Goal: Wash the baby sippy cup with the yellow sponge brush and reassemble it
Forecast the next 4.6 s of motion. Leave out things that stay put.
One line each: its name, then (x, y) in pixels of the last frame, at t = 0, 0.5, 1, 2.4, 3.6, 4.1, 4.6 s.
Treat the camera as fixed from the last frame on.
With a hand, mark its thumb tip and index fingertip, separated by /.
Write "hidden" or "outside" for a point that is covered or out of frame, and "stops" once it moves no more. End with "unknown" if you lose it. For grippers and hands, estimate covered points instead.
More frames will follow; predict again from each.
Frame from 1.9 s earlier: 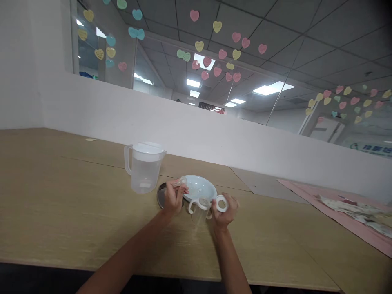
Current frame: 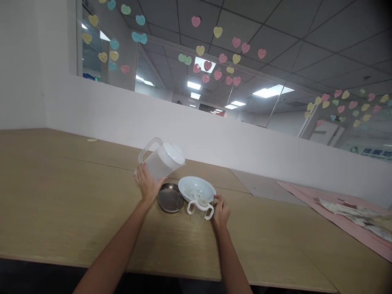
translucent plastic pitcher with white lid: hidden (177, 173) (176, 172) (178, 166) (152, 160) (151, 164) (150, 167)

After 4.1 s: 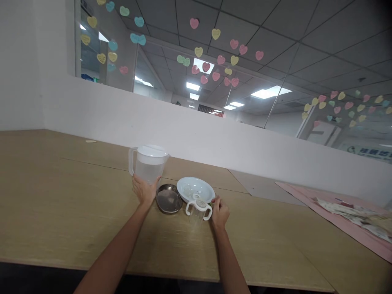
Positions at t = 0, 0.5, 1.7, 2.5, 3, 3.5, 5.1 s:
right hand: (219, 197)/(212, 203) (224, 199)/(217, 203) (210, 208)/(211, 208) (212, 203)/(212, 206) (213, 203)/(213, 206) (213, 203)/(212, 206) (225, 195)/(223, 199)

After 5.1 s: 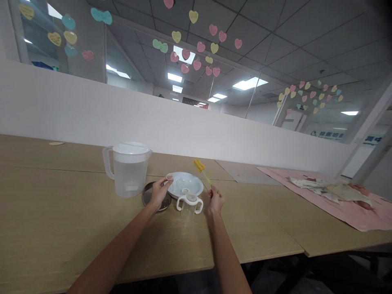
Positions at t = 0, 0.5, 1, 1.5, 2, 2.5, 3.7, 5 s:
yellow sponge brush with green handle: (204, 172) (193, 180) (192, 182) (192, 182) (195, 181) (198, 182) (191, 188) (192, 185)
weighted straw with round disc: (169, 178) (174, 182) (172, 181) (170, 175) (165, 174) (157, 173) hidden hidden
left hand: (174, 180)/(173, 178) (179, 183)/(176, 183) (174, 178)/(174, 186) (173, 179)/(172, 177) (169, 178)/(169, 175) (160, 176)/(161, 174) (176, 193)/(176, 194) (174, 190)/(175, 184)
right hand: (213, 186)/(212, 191) (210, 185)/(211, 191) (209, 186)/(210, 191) (208, 185)/(208, 189) (212, 185)/(212, 190) (213, 187)/(213, 191) (204, 187)/(203, 191) (208, 188)/(209, 193)

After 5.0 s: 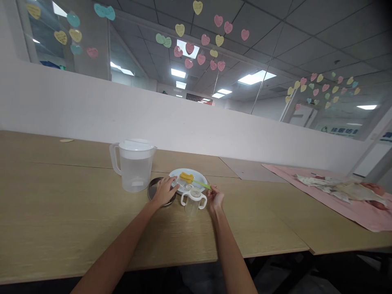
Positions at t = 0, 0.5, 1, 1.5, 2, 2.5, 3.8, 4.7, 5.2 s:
yellow sponge brush with green handle: (195, 181) (202, 178) (197, 183) (197, 187) (196, 183) (195, 182) (200, 185) (203, 182) (204, 180)
clear silicone spout: hidden hidden hidden hidden (182, 181) (183, 178) (189, 181) (170, 181) (162, 181)
left hand: (178, 185)/(179, 180) (178, 185)/(179, 183) (179, 186)/(180, 187) (180, 186)/(182, 186) (181, 185)/(183, 176) (182, 183)/(182, 172) (184, 186)/(188, 177) (160, 183)/(166, 174) (159, 183)/(162, 175)
right hand: (211, 184)/(212, 189) (215, 184)/(215, 188) (212, 183)/(212, 190) (214, 185)/(216, 192) (212, 186)/(213, 186) (212, 181)/(210, 188) (215, 182)/(215, 190) (218, 182)/(217, 189) (225, 183)/(217, 187)

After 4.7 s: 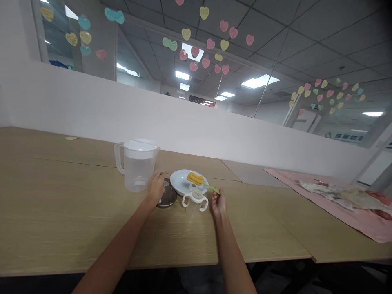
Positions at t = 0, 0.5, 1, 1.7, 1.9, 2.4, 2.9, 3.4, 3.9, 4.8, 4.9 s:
clear silicone spout: (172, 182) (164, 181) (160, 182) stops
left hand: (162, 183)/(168, 174) (161, 183)/(164, 175) (186, 191)/(187, 192) (189, 192)/(188, 194) (190, 192)/(186, 196) (192, 189)/(193, 189) (193, 189)/(195, 188) (180, 184)/(181, 183) (183, 187)/(186, 184) stops

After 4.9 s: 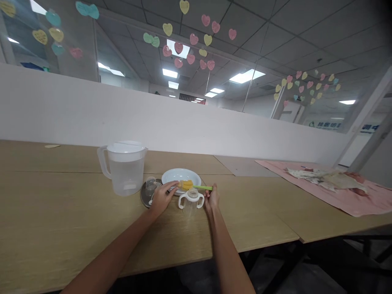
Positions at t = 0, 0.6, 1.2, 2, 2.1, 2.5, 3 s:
white screw ring: hidden hidden hidden (183, 185) (183, 185) (183, 185) (176, 189)
left hand: (177, 187)/(179, 184) (177, 187)/(180, 183) (175, 185)/(178, 183) (151, 186)/(153, 180) (150, 188)/(154, 182) (155, 185)/(160, 180) (176, 189)/(176, 186)
right hand: (217, 182)/(211, 189) (216, 182)/(210, 189) (220, 184)/(214, 189) (220, 183)/(214, 187) (219, 182)/(213, 186) (208, 181)/(204, 186) (211, 181)/(206, 187)

